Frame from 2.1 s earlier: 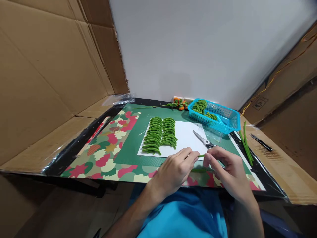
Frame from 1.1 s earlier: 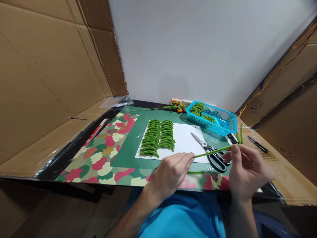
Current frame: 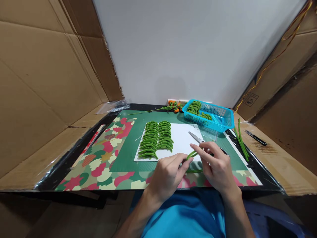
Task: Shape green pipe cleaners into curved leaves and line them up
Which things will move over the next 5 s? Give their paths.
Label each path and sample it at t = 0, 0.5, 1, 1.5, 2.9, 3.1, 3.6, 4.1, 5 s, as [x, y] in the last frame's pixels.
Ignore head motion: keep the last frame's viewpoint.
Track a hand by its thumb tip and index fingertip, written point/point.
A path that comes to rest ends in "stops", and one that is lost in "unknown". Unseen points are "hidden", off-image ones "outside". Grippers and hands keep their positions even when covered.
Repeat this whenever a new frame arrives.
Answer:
green pipe cleaner: [193, 155] [199, 150] [203, 157] [204, 151] [206, 153] [205, 152] [206, 152] [205, 151] [200, 150]
left hand: [191, 160]/[190, 164] [183, 154]/[185, 162] [182, 153]/[185, 155] [188, 156]/[188, 159] [189, 160]/[189, 158] [188, 160]/[189, 158] [187, 159]/[188, 160] [186, 158]/[186, 160] [178, 154]/[180, 155]
right hand: [204, 153]/[189, 146] [203, 153]/[198, 146] [209, 162]/[207, 162] [210, 151]/[207, 149] [211, 152]/[210, 149] [210, 152]/[209, 150] [211, 151]/[209, 150] [210, 151]/[207, 150] [205, 152]/[202, 150]

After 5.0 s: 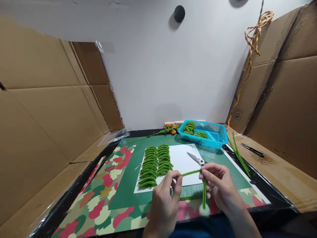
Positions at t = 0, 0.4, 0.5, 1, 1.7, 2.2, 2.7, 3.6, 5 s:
green pipe cleaner: [200, 172] [199, 171] [199, 171] [197, 171] [194, 172] [197, 168] [191, 169] [186, 176] [180, 182]
left hand: [180, 178]/[182, 179] [178, 177]/[180, 178] [177, 177]/[179, 178] [175, 176]/[179, 181] [179, 176]/[179, 180] [180, 170]/[180, 171] [186, 176]/[183, 184] [182, 173]/[181, 184] [178, 172]/[185, 192]
right hand: [203, 173]/[201, 172] [202, 172]/[200, 171] [201, 172]/[199, 172] [199, 172]/[198, 171] [199, 171]/[199, 163] [203, 166]/[202, 161] [195, 172]/[194, 166] [198, 181]/[188, 179] [191, 189]/[184, 190]

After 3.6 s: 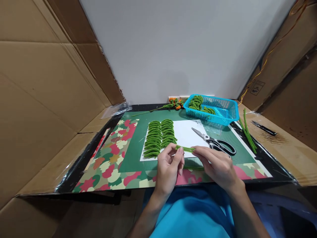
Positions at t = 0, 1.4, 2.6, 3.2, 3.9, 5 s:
green pipe cleaner: [187, 149] [181, 155] [184, 156] [190, 157] [179, 146] [180, 147]
black and white scissors: [208, 139] [208, 139] [208, 139] [208, 139] [207, 139] [225, 133]
left hand: [183, 146]/[182, 156] [179, 146]/[185, 162] [183, 146]/[189, 157] [194, 155]/[193, 157] [182, 148]/[179, 149] [182, 148]/[179, 147]
right hand: [198, 154]/[189, 152] [192, 161]/[185, 162] [191, 161]/[185, 166] [204, 152]/[202, 153] [219, 149]/[216, 135] [222, 140]/[229, 124]

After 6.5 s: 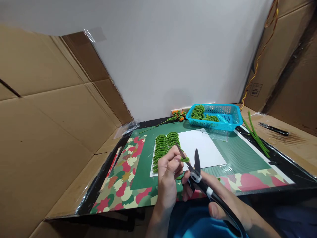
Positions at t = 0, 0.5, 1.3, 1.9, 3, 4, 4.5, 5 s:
green pipe cleaner: [184, 160] [182, 160] [183, 160] [184, 160] [187, 159] [199, 164] stops
black and white scissors: [196, 176] [192, 173] [192, 173] [194, 172] [199, 174] [215, 146] [217, 143] [214, 142]
right hand: [212, 213]/[185, 184] [195, 198]/[185, 179] [195, 203]/[183, 175] [199, 201]/[182, 176] [203, 211]/[189, 177] [228, 152]/[220, 144] [227, 151]/[220, 141] [228, 148]/[217, 139]

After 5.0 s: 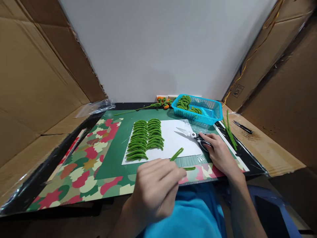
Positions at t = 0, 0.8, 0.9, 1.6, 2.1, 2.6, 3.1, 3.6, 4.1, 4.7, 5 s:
green pipe cleaner: [177, 154] [182, 155] [182, 154] [181, 151] [183, 155] [185, 155] [181, 153] [177, 154] stops
left hand: [166, 186]/[175, 185] [176, 155]/[177, 159] [176, 155]/[178, 158] [176, 158]/[179, 162] [176, 160]/[180, 165] [178, 163]/[181, 168] [178, 161]/[179, 167] [175, 159]/[176, 166] stops
right hand: [205, 142]/[197, 133] [192, 148]/[186, 139] [186, 154]/[180, 148] [184, 152]/[181, 155] [185, 156]/[184, 150] [184, 153]/[183, 155] [184, 149]/[185, 154] [182, 154]/[177, 152] stops

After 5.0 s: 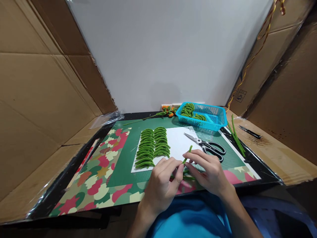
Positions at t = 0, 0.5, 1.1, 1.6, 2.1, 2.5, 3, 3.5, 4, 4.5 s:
left hand: [182, 166]/[184, 172] [181, 165]/[182, 170] [180, 164]/[181, 166] [180, 164]/[181, 167] [180, 165]/[181, 167] [180, 164]/[182, 166] [181, 165]/[182, 166] [179, 164]/[181, 166] [180, 163]/[181, 169] [181, 163]/[180, 165]
right hand: [188, 163]/[182, 158] [188, 164]/[184, 164] [188, 164]/[185, 166] [188, 165]/[185, 167] [188, 165]/[184, 166] [189, 164]/[186, 162] [189, 164]/[185, 166] [187, 167]/[186, 172] [187, 170]/[186, 179] [186, 167]/[183, 170]

